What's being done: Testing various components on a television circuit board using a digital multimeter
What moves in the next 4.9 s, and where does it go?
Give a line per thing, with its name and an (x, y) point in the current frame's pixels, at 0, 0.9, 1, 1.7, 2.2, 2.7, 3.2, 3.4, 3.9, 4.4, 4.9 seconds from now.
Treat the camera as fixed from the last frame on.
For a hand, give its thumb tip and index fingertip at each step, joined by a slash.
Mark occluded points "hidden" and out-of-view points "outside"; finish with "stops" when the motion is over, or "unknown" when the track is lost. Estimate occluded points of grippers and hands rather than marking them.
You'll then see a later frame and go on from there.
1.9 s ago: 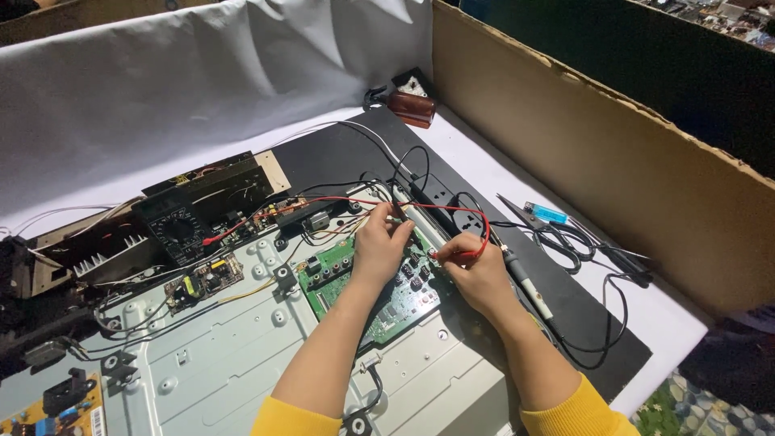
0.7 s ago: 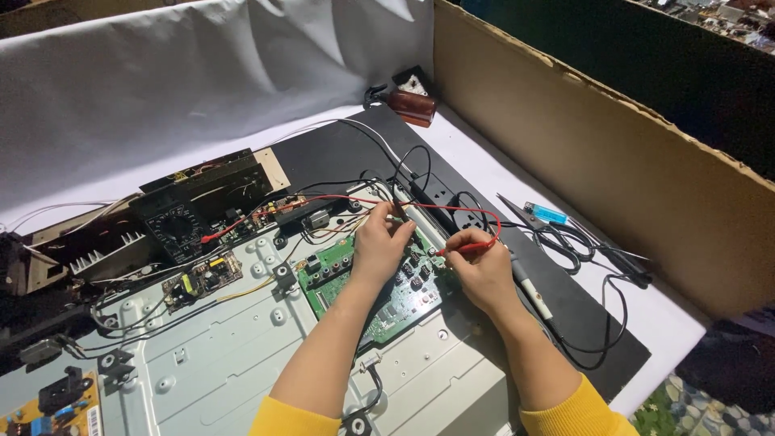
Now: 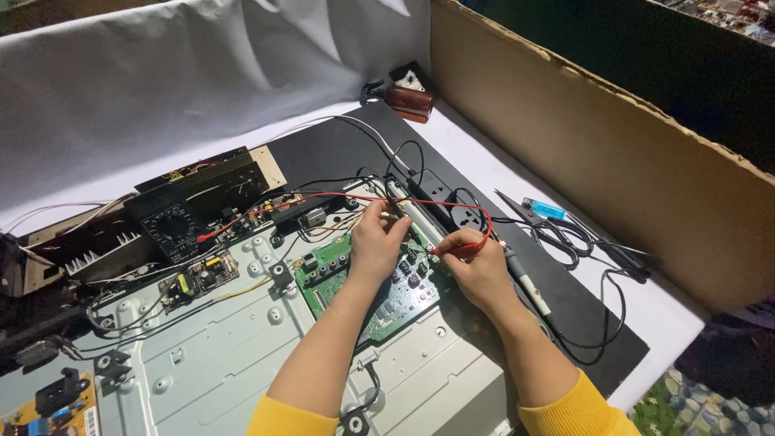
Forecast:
red multimeter probe: (459, 248) (458, 249) (458, 249) (458, 249) (475, 241) (472, 243) (468, 245) stops
black multimeter probe: (394, 208) (396, 211) (396, 211) (396, 210) (393, 207) (399, 211) (401, 213) (406, 215) stops
left hand: (408, 222)/(399, 213) (411, 223)/(402, 214) (411, 223)/(402, 214) (410, 223)/(402, 214) (408, 221)/(401, 214) (414, 224)/(405, 217) (420, 225)/(410, 218) (424, 229)/(414, 221) stops
right hand: (444, 257)/(436, 248) (445, 259)/(436, 247) (444, 259)/(435, 247) (443, 260)/(435, 247) (454, 246)/(456, 236) (453, 252)/(453, 244) (450, 252)/(448, 245) (450, 253)/(446, 245) stops

